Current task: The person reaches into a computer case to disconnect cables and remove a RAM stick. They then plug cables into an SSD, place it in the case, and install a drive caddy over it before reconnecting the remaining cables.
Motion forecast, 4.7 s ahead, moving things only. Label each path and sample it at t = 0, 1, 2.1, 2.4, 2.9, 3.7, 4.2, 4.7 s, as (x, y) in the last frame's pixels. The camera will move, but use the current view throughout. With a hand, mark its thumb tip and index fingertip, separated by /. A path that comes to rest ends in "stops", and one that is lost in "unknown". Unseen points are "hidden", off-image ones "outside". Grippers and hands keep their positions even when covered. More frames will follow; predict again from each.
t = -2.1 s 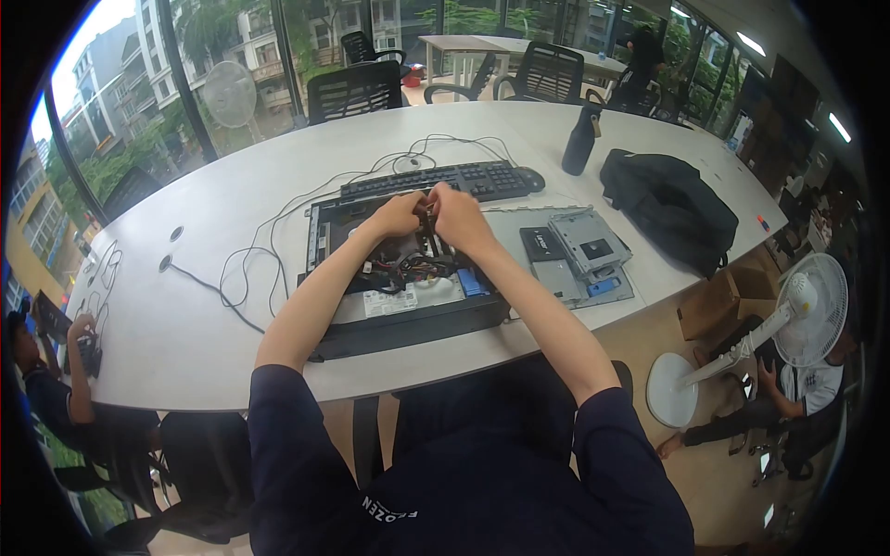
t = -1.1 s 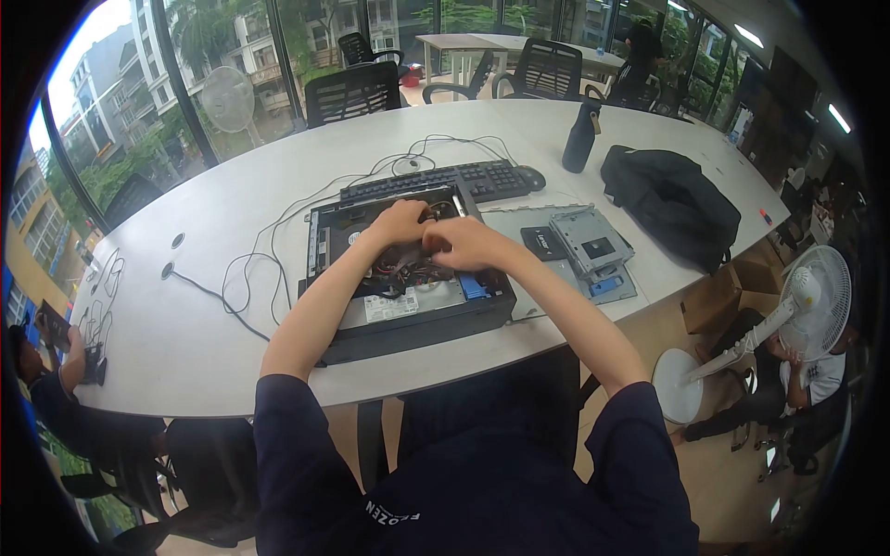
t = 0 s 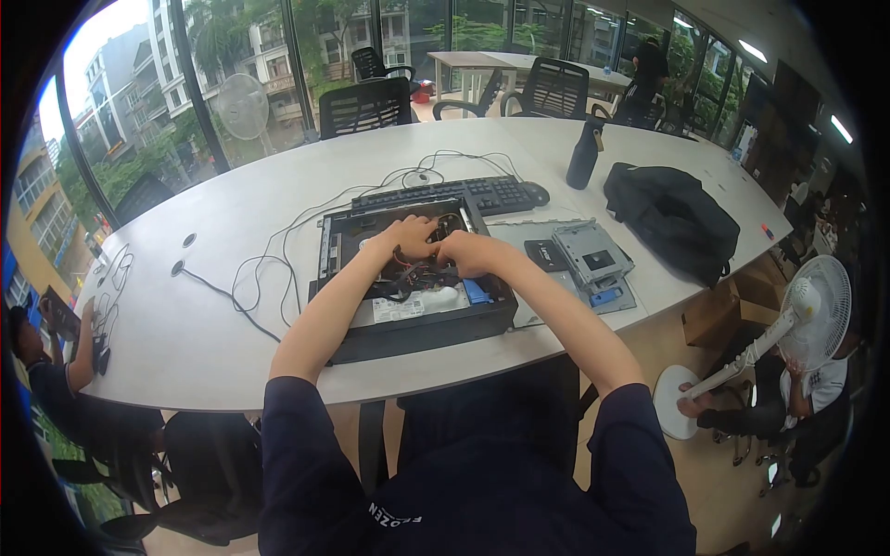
left hand: (438, 246)/(435, 220) (440, 247)/(435, 221) (422, 283)/(438, 232) (427, 284)/(440, 228) (425, 281)/(446, 233) (425, 285)/(448, 233) (428, 272)/(448, 232) (430, 274)/(450, 234)

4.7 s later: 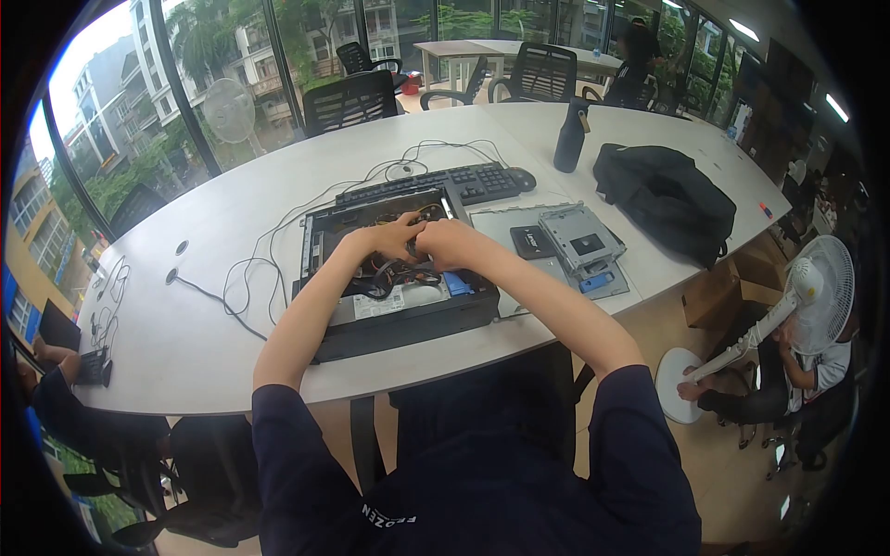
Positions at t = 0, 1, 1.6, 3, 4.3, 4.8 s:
black Lexar SSD: (531, 242) (531, 242) (531, 242) (531, 242) (479, 184) (425, 235)
left hand: (413, 267)/(433, 225) (408, 244)/(420, 203) (402, 245)/(418, 215) (402, 292)/(401, 285) (399, 280)/(402, 281) (407, 294)/(388, 282)
right hand: (441, 261)/(421, 259) (423, 240)/(421, 228) (426, 245)/(425, 240) (547, 270)/(547, 256) (488, 166)/(486, 167) (446, 215)/(435, 228)

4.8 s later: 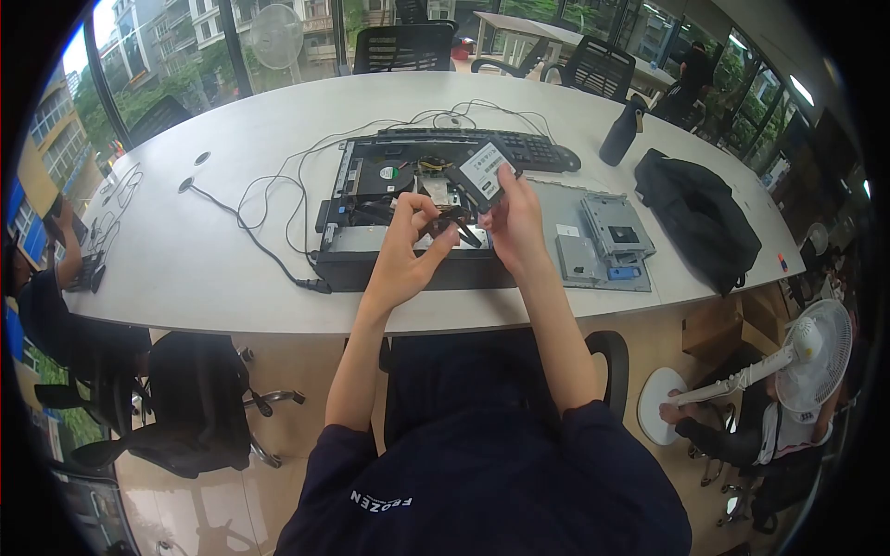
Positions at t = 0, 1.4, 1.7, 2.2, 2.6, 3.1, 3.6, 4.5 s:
black Lexar SSD: (484, 177) (481, 165) (491, 181) (476, 199) (478, 201) stops
black SATA data cable: (464, 231) (453, 257) (459, 259) (455, 274) stops
left hand: (454, 231)/(437, 214) (453, 226)/(455, 232) (464, 237)/(462, 238) (476, 257)/(465, 244) stops
right hand: (509, 163)/(492, 174) (500, 179)/(491, 171) (512, 170)/(498, 160) (496, 174)/(485, 163) stops

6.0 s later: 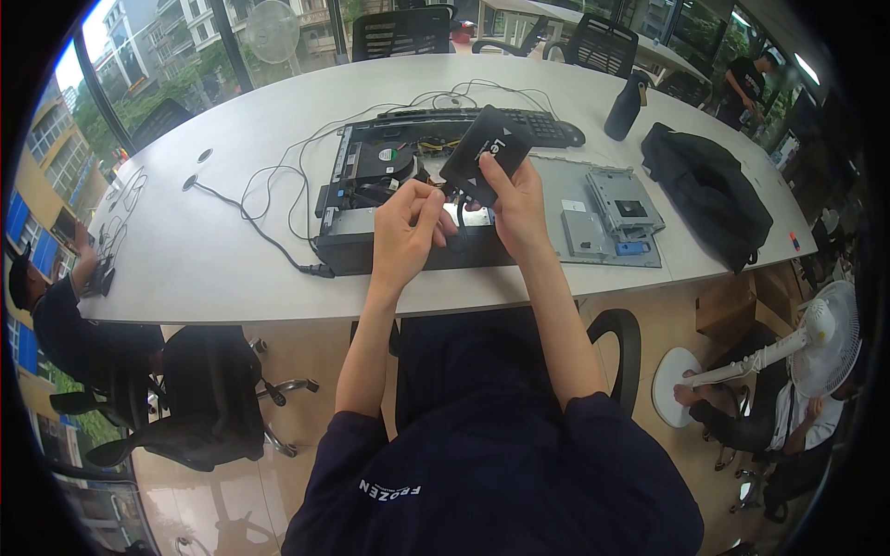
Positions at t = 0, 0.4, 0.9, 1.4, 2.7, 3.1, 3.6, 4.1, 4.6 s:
black Lexar SSD: (487, 156) (483, 157) (482, 158) (483, 158) (483, 160) (494, 164) (528, 192) (530, 191) (511, 146)
black SATA data cable: (460, 214) (456, 216) (452, 216) (452, 215) (461, 216) (466, 219) (487, 239) (486, 237) (480, 207)
multicolored power cable with black connectors: (435, 188) (434, 188) (431, 188) (433, 187) (442, 190) (439, 190) (427, 187) (452, 192) (459, 186)
right hand: (484, 155)/(483, 145) (475, 160)/(470, 161) (471, 163)/(466, 165) (472, 163)/(467, 163) (485, 152)/(487, 142) (495, 156)/(499, 144) (522, 193)/(537, 172) (526, 189)/(540, 170) (520, 139)/(521, 129)

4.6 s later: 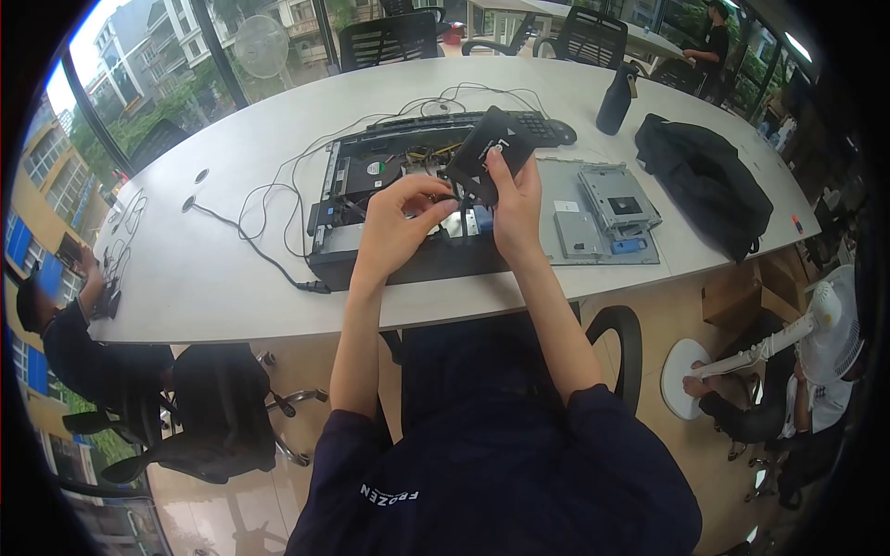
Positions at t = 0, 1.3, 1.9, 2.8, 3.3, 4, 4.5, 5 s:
black Lexar SSD: (491, 154) (470, 164) (473, 164) (462, 168) (479, 164) (492, 158) (495, 143) (503, 142)
black SATA data cable: (463, 218) (450, 224) (451, 224) (449, 230) (457, 222) (463, 217) (467, 209) (473, 207)
multicolored power cable with black connectors: (442, 199) (434, 202) (434, 200) (433, 207) (437, 200) (440, 193) (417, 214) (430, 205)
left hand: (450, 206)/(449, 193) (440, 193)/(411, 201) (440, 198)/(412, 202) (443, 202)/(412, 206) (441, 207)/(425, 195) (435, 197)/(419, 185) (430, 234)/(418, 230) (427, 196)/(411, 207)
right hand: (498, 147)/(500, 137) (468, 163)/(484, 150) (474, 160)/(487, 151) (462, 171)/(475, 158) (478, 164)/(488, 150) (493, 155)/(502, 145) (496, 161)/(511, 146) (503, 160)/(520, 147)

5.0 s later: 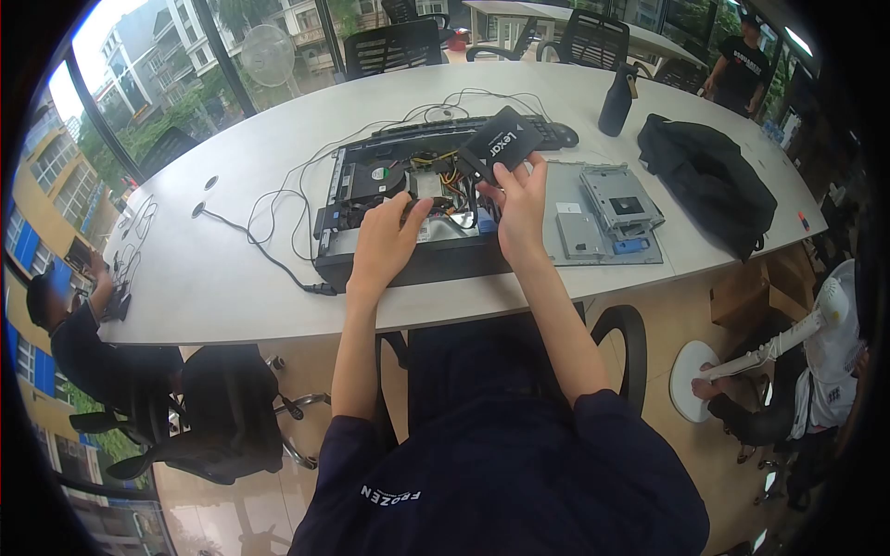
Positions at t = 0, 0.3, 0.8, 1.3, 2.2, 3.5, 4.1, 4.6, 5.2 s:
black Lexar SSD: (501, 145) (505, 146) (505, 141) (407, 191) hidden hidden hidden hidden hidden
metal drive caddy with blue latch: (622, 204) (622, 204) (622, 204) (622, 204) (622, 204) (622, 204) (616, 203) (618, 193) (622, 154)
multicolored power cable with black connectors: (431, 207) (414, 207) (351, 218) (339, 215) (330, 213) (399, 200) (399, 216) (417, 213) (384, 211)
left hand: (427, 199)/(413, 210) (399, 183)/(399, 208) (313, 214)/(338, 222) (291, 215)/(312, 216) (289, 200)/(304, 188) (377, 192)/(394, 182) (379, 210)/(393, 208) (394, 224)/(404, 226) (351, 211)/(351, 230)
right hand: (501, 162)/(518, 149) (501, 163)/(518, 149) (494, 164)/(518, 147) (436, 202)/(431, 184) (388, 222)/(378, 215) (642, 229)/(667, 218) (645, 208)/(644, 213) (651, 193)/(650, 189) (660, 184)/(645, 177)

